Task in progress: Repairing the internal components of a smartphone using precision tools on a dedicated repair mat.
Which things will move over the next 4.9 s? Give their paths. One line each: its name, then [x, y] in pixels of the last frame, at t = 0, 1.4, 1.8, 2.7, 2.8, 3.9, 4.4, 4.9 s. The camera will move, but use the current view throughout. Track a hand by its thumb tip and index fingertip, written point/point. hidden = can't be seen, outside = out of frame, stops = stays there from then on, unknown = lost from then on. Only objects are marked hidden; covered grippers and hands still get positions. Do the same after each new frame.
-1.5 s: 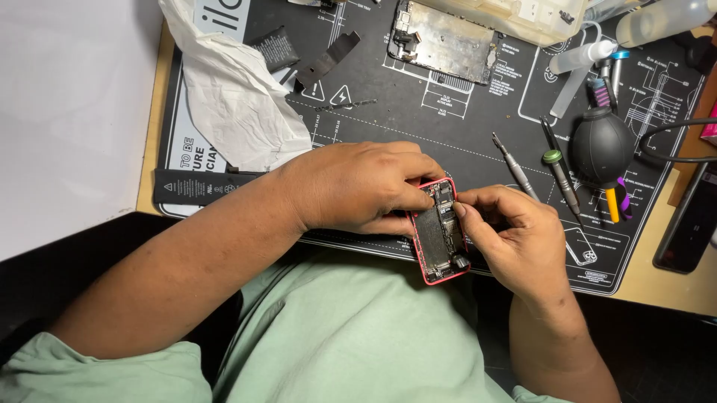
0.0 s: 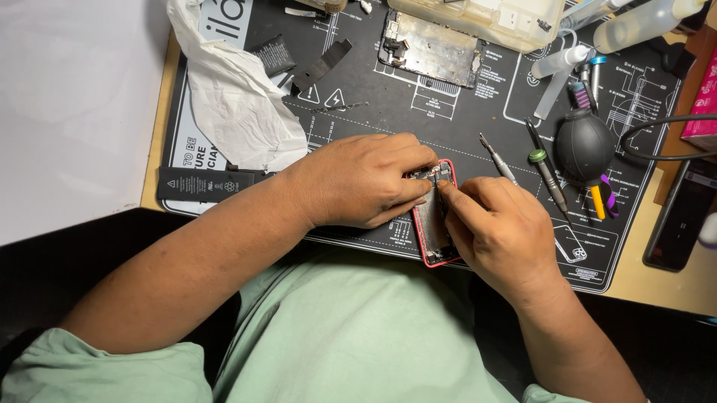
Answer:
opened red smartphone housing: [436, 214] [440, 217] [440, 194] stops
left hand: [424, 195]/[417, 189] [422, 235]/[460, 177] [428, 215]/[434, 157] [433, 209]/[432, 178] [432, 209]/[430, 177] [432, 208]/[425, 179] stops
right hand: [456, 202]/[446, 192] [503, 201]/[487, 182] [507, 214]/[494, 203] [481, 204]/[459, 188] stops

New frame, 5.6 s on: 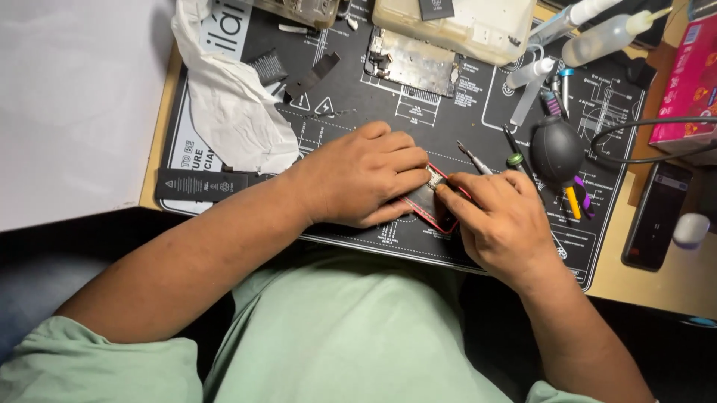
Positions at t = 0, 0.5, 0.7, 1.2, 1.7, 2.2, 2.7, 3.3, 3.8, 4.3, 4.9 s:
left hand: [415, 209]/[410, 182] [415, 208]/[418, 182] [415, 208]/[421, 179] [416, 206]/[426, 175] [421, 208]/[431, 178] [418, 210]/[430, 179] [420, 211]/[430, 180] [416, 209]/[425, 179] stops

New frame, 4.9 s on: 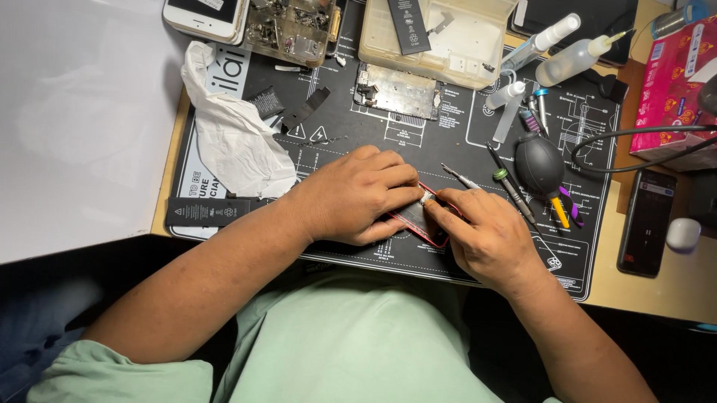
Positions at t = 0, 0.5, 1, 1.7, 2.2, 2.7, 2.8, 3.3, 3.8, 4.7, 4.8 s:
left hand: [406, 225]/[411, 197] [405, 224]/[412, 197] [405, 224]/[411, 197] [406, 226]/[417, 201] [421, 245]/[426, 202] [419, 233]/[429, 201] [419, 234]/[427, 201] [420, 232]/[426, 200] [420, 230]/[416, 202] [414, 228]/[430, 176] [412, 229]/[427, 179]
right hand: [448, 213]/[428, 206] [459, 221]/[431, 207] [451, 219]/[428, 209] [449, 219]/[426, 205] [461, 219]/[451, 198] [465, 216]/[446, 206] [462, 216]/[441, 204] [457, 217]/[441, 205] [460, 217]/[439, 205] [476, 197]/[481, 189] [476, 192]/[482, 192]

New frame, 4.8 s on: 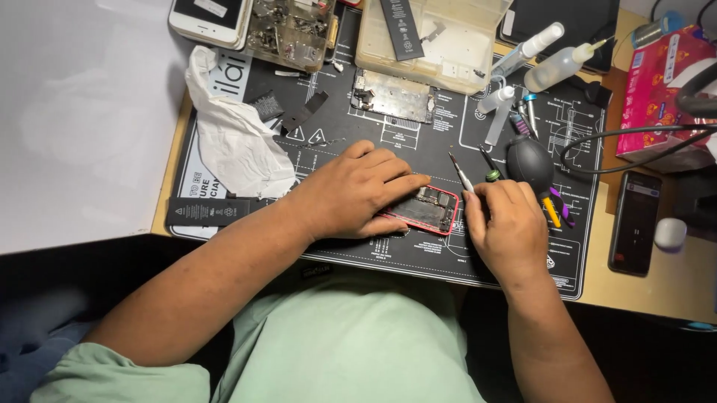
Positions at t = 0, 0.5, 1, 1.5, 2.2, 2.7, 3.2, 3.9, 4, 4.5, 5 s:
silver screwdriver with red cap: [468, 186] [467, 173] [444, 137] [426, 123] [437, 119] [437, 124] [434, 126] [460, 119] [466, 116] [467, 121] [487, 111]
left hand: [408, 228]/[423, 180] [342, 105]/[348, 97] [308, 90]/[318, 79] [337, 99]/[344, 99] [343, 109]/[353, 111] [379, 142]/[372, 131] [377, 138]/[371, 138] [361, 124]/[355, 125] [353, 120]/[348, 128] [355, 114]/[343, 128] [363, 136]/[362, 133]
right hand: [469, 193]/[476, 193] [462, 180]/[471, 180] [423, 144]/[422, 147] [410, 124]/[408, 122] [415, 120]/[415, 115] [413, 128]/[412, 124] [410, 131]/[409, 128] [436, 121]/[438, 117] [442, 118]/[445, 115] [441, 125]/[446, 122] [457, 112]/[464, 115]

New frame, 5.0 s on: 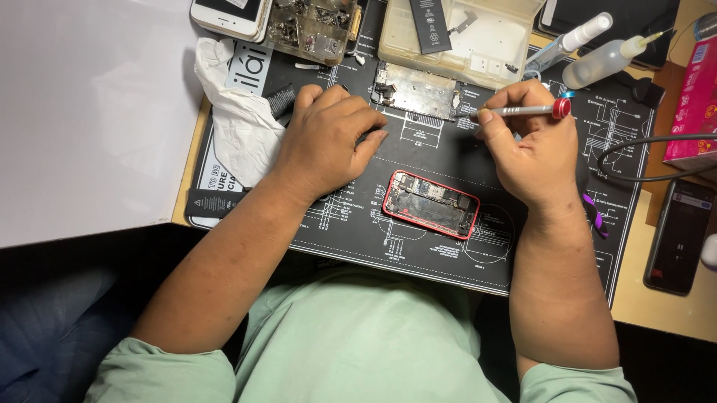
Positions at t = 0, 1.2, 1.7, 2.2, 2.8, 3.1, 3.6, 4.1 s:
silver screwdriver with red cap: [518, 111] [448, 173] [489, 171] [497, 187] [502, 189] [502, 189] hidden hidden
metal screwdriver with green cap: hidden hidden [540, 208] [540, 208] [549, 204] [581, 161] [473, 81] [486, 88]
black rubber air blower with yellow nozzle: hidden hidden [578, 179] [608, 157] stops
left hand: [383, 133]/[381, 129] [407, 151]/[399, 154] [431, 148]/[426, 159] [468, 174]/[456, 163] [451, 110]/[445, 112] [402, 41]/[404, 48] [404, 66]/[414, 64] [411, 99]/[424, 71]
right hand: [484, 111]/[492, 114] [524, 151]/[509, 128] [568, 186]/[596, 162] [591, 160]/[630, 140] [536, 193]/[546, 197] [589, 148]/[592, 148] [456, 86]/[467, 72] [468, 94]/[481, 78]

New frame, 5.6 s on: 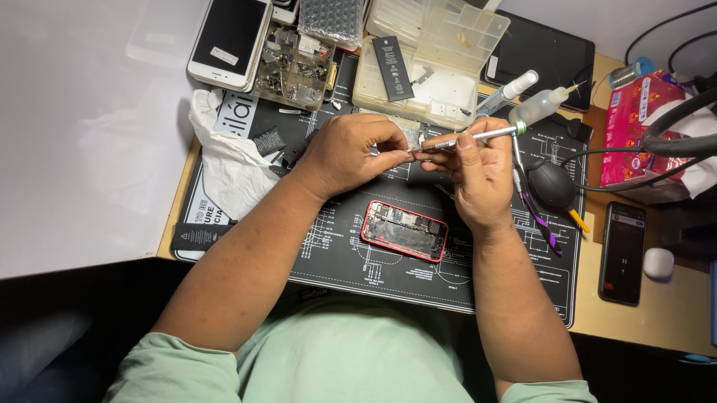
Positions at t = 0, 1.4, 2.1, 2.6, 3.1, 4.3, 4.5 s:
metal screwdriver with green cap: [475, 138] [470, 139] [415, 189] [407, 199] [401, 212] [388, 211] [386, 206]
left hand: [406, 153]/[402, 152] [407, 156]/[403, 151] [388, 123]/[391, 125] [391, 125]/[388, 129] stops
right hand: [467, 138]/[471, 129] [462, 139]/[469, 129] [395, 204]/[391, 192] [393, 215]/[392, 205] [392, 227]/[389, 211] [390, 215]/[384, 196] [399, 204]/[387, 186]

